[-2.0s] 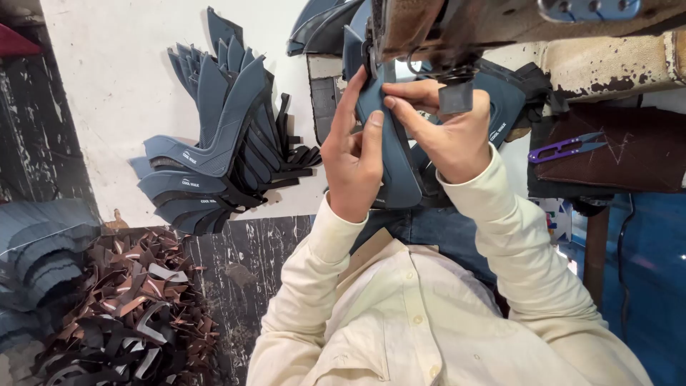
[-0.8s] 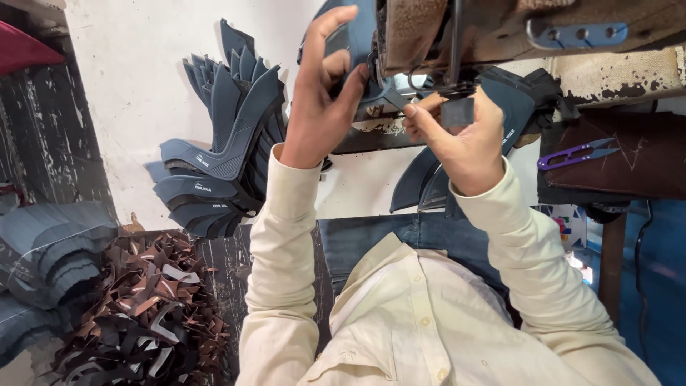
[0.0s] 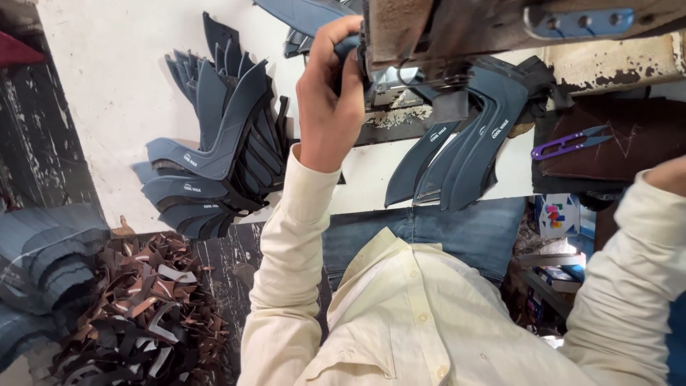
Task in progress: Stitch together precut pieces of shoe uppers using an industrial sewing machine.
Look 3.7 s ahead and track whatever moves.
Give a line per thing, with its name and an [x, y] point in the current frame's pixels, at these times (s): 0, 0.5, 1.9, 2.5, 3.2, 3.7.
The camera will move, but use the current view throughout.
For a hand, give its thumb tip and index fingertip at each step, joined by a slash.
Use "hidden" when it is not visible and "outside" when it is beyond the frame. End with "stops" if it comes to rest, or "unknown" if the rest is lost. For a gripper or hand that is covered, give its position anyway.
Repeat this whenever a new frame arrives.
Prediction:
blue curved shoe upper piece: [324, 21] [345, 52] [370, 105] [347, 68] [352, 50] hidden
blue curved shoe upper piece: [506, 102] [506, 102] [506, 102] [533, 119] [385, 158] [381, 137]
left hand: [357, 61]/[361, 29] [360, 77]/[372, 44] [375, 155]/[342, 110] [348, 96]/[342, 56] [375, 130]/[356, 87] [379, 157]/[341, 106]

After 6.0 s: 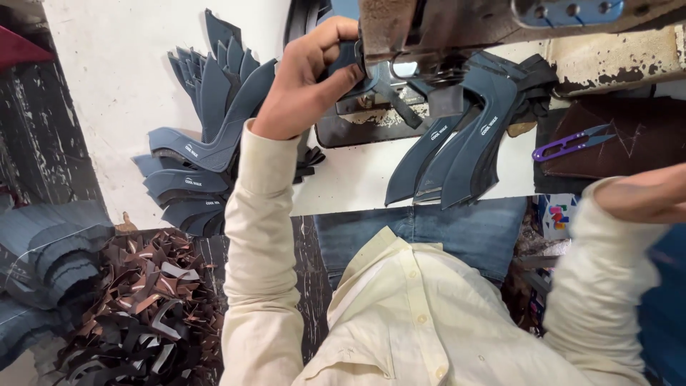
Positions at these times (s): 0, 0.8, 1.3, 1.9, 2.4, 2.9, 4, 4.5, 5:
blue curved shoe upper piece: [348, 59] [353, 71] [362, 88] [341, 55] [350, 63] hidden hidden hidden hidden
blue curved shoe upper piece: [497, 102] [497, 102] [497, 102] [511, 105] [388, 153] [382, 137] [357, 25] [331, 33] [339, 36]
left hand: [359, 72]/[373, 41] [369, 99]/[361, 70] [376, 155]/[342, 110] [347, 82]/[343, 30] [378, 143]/[358, 101] [368, 103]/[352, 64] [355, 52]/outside [358, 69]/[359, 39] [368, 76]/[367, 40]
right hand: [670, 174]/[669, 146] [389, 103]/[388, 86] [391, 104]/[388, 90] [487, 120]/[510, 87] [411, 142]/[417, 102] [392, 102]/[388, 86] [403, 106]/[411, 107] [584, 97]/[603, 69] [669, 132]/[673, 115]

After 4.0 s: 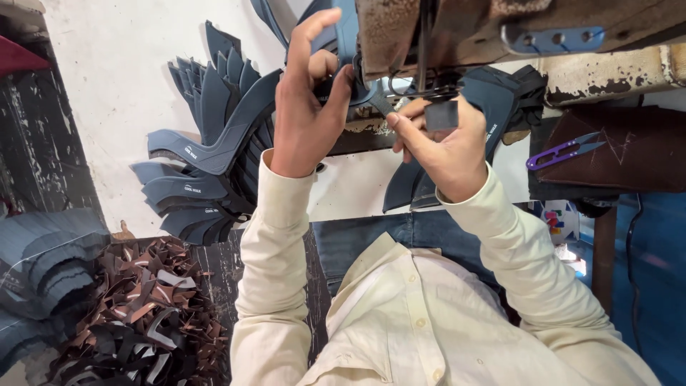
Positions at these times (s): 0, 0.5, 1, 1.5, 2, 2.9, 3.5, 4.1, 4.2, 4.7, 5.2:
blue curved shoe upper piece: [347, 45] [322, 53] [330, 55] [333, 52] [347, 79] [364, 101] [352, 69] [354, 64] hidden hidden hidden
blue curved shoe upper piece: [495, 105] [495, 105] [495, 105] [495, 105] [495, 105] [478, 95] [450, 160] [388, 160] [387, 154] [373, 131] [362, 79]
left hand: [347, 69]/[331, 17] [350, 84]/[350, 56] [360, 91]/[358, 58] [353, 69]/[350, 53] [364, 107]/[354, 76] [368, 135]/[340, 81] [350, 90]/[338, 45] [374, 139]/[354, 96] [371, 135]/[352, 92] [368, 161]/[343, 109] [356, 91]/[343, 39]
right hand: [395, 119]/[403, 120] [568, 110]/[586, 83] [654, 141]/[657, 124] [490, 144]/[488, 135] [386, 113]/[383, 95] [461, 105]/[475, 72] [443, 184]/[469, 148] [398, 123]/[394, 104] [395, 121]/[392, 105] [392, 114]/[388, 100] [388, 112]/[387, 96]

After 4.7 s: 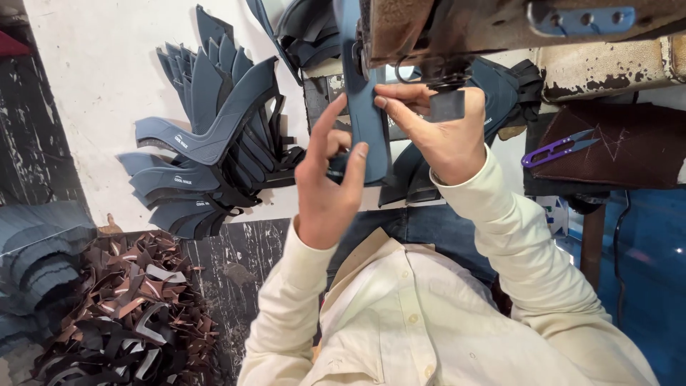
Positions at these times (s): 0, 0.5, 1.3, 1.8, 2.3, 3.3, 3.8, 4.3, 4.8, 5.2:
blue curved shoe upper piece: [367, 118] [356, 62] [326, 28] [325, 17] [338, 49] [340, 59] [362, 84] [343, 51] [328, 59] [328, 59]
blue curved shoe upper piece: [419, 153] [419, 153] [419, 153] [419, 153] [419, 153] [419, 153] [419, 153] [419, 153] [444, 128] [421, 122]
stack of blue shoe upper pieces: [495, 99] [495, 99] [495, 99] [495, 99] [495, 99] [495, 99] [495, 99] [495, 99] [478, 103] [490, 101]
left hand: [362, 151]/[335, 95] [349, 77]/[335, 20] [360, 76]/[357, 50] [356, 57]/[354, 31] [351, 66]/[365, 32] [363, 94]/[352, 64] [369, 149]/[337, 105] [344, 81]/[335, 38] [412, 170]/[401, 144] [401, 157]/[398, 142]
right hand: [386, 102]/[382, 86] [383, 99]/[382, 82] [539, 82]/[547, 57] unknown

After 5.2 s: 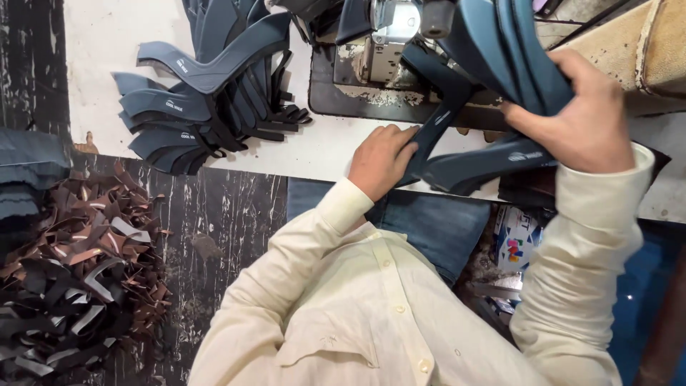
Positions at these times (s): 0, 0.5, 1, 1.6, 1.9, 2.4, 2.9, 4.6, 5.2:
blue curved shoe upper piece: [442, 107] [432, 144] [400, 111] [398, 87] [402, 74] [391, 54] [406, 1] outside outside
stack of blue shoe upper pieces: [520, 86] [471, 99] [468, 69] stops
left hand: [410, 146]/[409, 131] [431, 185]/[422, 137] [391, 114]/[368, 60] [388, 74]/[377, 23] [398, 77]/[378, 15] [374, 106]/[367, 48] [381, 37]/outside [379, 19]/outside [390, 48]/[387, 23]
right hand: [500, 101]/[527, 57] [467, 89]/[485, 66] [486, 146]/[487, 138] [560, 155]/[576, 142] [439, 79]/[440, 57] [407, 63]/[409, 48] [409, 59]/[411, 44] [654, 127]/[656, 127] [422, 65]/[426, 39]

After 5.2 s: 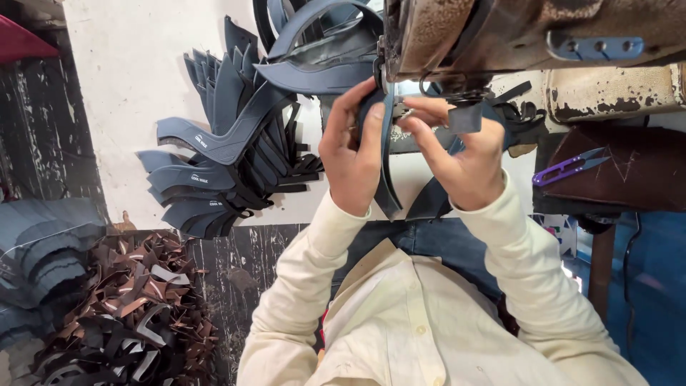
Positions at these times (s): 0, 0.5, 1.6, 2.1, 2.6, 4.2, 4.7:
blue curved shoe upper piece: [354, 77] [377, 104] [353, 73] [360, 61] hidden hidden hidden
blue curved shoe upper piece: [434, 195] [434, 195] [490, 151] [389, 161] [391, 150] [342, 38] [328, 36]
left hand: [378, 108]/[371, 85] [388, 153]/[354, 114] [360, 89]/[357, 37] [376, 147]/[356, 104] [377, 121]/[361, 79] [371, 82]/[374, 54] [362, 76]/[366, 45]
right hand: [412, 122]/[411, 98] [397, 114]/[396, 99] [471, 164]/[502, 137] [407, 140]/[410, 105] [398, 117]/[395, 100] [602, 119]/[621, 97] unknown

